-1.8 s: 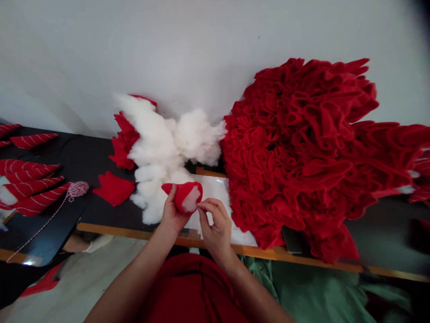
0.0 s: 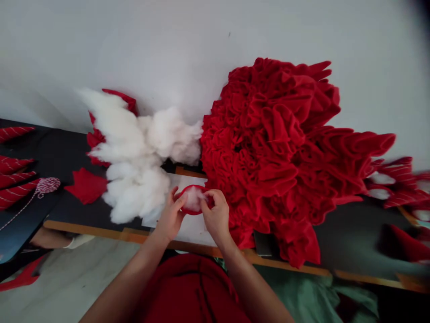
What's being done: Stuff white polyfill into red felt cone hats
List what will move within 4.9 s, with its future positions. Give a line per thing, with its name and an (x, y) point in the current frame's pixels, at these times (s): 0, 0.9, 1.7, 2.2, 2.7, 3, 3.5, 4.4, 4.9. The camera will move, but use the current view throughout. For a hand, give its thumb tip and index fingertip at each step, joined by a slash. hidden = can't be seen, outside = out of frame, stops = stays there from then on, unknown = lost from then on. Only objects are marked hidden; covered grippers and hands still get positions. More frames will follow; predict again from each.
stuffed red felt cone hat: (192, 199) (183, 193) (185, 194) (186, 197) (187, 193) (169, 196) (178, 196) (161, 209) (151, 207)
left hand: (185, 192)/(183, 188) (178, 205)/(173, 192) (181, 204)/(175, 190) (179, 200)/(175, 191) (158, 196)/(165, 191) (160, 188)/(168, 180) (189, 205)/(172, 183) (146, 195)/(148, 185) (115, 186)/(137, 176)
right hand: (204, 200)/(202, 198) (195, 200)/(192, 186) (194, 203)/(194, 194) (189, 201)/(192, 196) (194, 203)/(198, 196) (188, 206)/(191, 203) (200, 202)/(196, 200) (177, 203)/(173, 198) (170, 203)/(166, 200)

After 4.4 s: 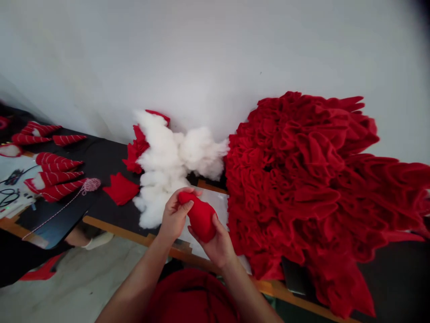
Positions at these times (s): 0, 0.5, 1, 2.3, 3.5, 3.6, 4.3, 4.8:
stuffed red felt cone hat: (200, 215) (192, 213) (215, 209) (202, 217) (252, 232) (251, 231) (219, 230) (211, 228)
left hand: (192, 201)/(191, 192) (169, 189)/(182, 183) (214, 205)/(209, 193) (196, 218)/(200, 194) (251, 224)/(250, 210) (250, 223)/(250, 211) (220, 224)/(221, 210) (207, 215)/(212, 208)
right hand: (213, 213)/(206, 207) (206, 212)/(200, 209) (229, 217)/(221, 211) (211, 235)/(219, 215) (273, 254)/(277, 243) (269, 252)/(274, 242) (228, 230)/(228, 223) (218, 233)/(215, 217)

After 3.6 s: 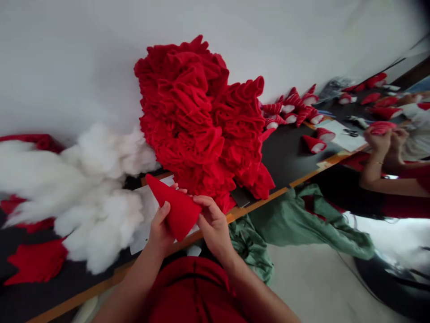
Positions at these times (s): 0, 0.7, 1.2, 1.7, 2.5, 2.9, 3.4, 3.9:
stuffed red felt cone hat: (176, 206) (153, 227) (142, 232) (149, 230) (149, 226) (147, 226) (146, 226) (148, 223)
left hand: (170, 201)/(174, 187) (145, 224)/(148, 206) (128, 226)/(139, 210) (143, 222)/(152, 211) (142, 223)/(152, 210) (143, 224)/(149, 207) (142, 223)/(147, 205) (142, 221)/(145, 206)
right hand: (196, 211)/(194, 202) (162, 218)/(158, 214) (152, 230)/(140, 219) (154, 216)/(146, 221) (152, 216)/(145, 219) (150, 221)/(142, 219) (150, 219)/(141, 214) (152, 217)/(146, 206)

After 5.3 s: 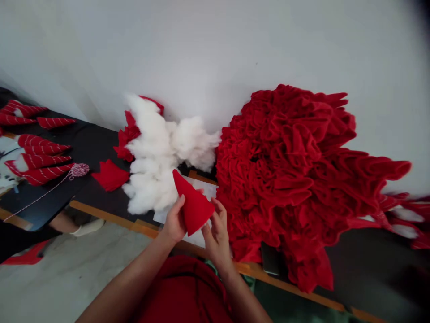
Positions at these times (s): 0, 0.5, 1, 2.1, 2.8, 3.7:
left hand: (186, 194)/(193, 186) (193, 202)/(191, 189) (192, 203)/(190, 189) (190, 197)/(192, 194) (195, 202)/(197, 195) (198, 207)/(198, 201)
right hand: (203, 220)/(204, 205) (195, 223)/(196, 202) (201, 223)/(202, 202) (201, 225)/(193, 211) (203, 227)/(203, 211) (198, 227)/(201, 204)

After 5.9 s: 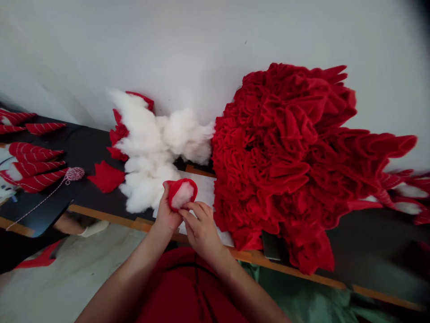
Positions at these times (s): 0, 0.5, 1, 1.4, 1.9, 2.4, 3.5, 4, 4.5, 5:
stuffed red felt cone hat: (181, 194) (155, 207) (123, 218) (135, 196) (167, 181) (186, 185) (200, 183) (197, 192) (198, 192) (197, 197)
small tuft of white polyfill: hidden hidden (178, 174) (185, 173) (197, 183) hidden hidden hidden hidden hidden
left hand: (167, 184)/(178, 184) (141, 196)/(150, 192) (108, 212)/(115, 200) (124, 187)/(134, 181) (157, 169)/(164, 168) (176, 174)/(189, 175) (181, 175)/(192, 176) (190, 184)/(189, 182) (193, 192)/(189, 188) (194, 193)/(192, 184)
right hand: (187, 217)/(176, 210) (199, 216)/(195, 212) (175, 170)/(177, 169) (187, 168)/(186, 170) (196, 181)/(196, 182) (203, 186)/(193, 182) (212, 185)/(210, 179) (206, 188)/(210, 175) (209, 194)/(208, 188) (209, 196)/(210, 193)

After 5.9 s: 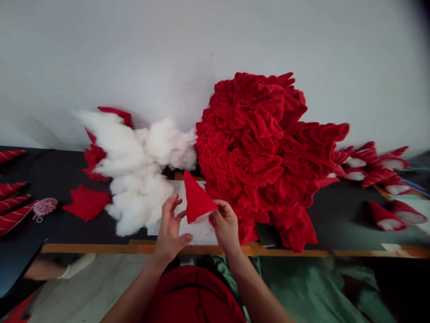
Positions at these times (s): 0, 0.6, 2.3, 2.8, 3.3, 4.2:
stuffed red felt cone hat: (197, 199) (238, 214) hidden hidden hidden hidden
flat red felt cone hat: (87, 205) (87, 205) (87, 205) (87, 205) (87, 205) (77, 207)
left hand: (190, 231)/(176, 196) (239, 214)/(226, 192) outside outside (178, 251)/(181, 261) (67, 196)/(69, 191)
right hand: (211, 207)/(213, 203) (262, 232)/(254, 226) unknown

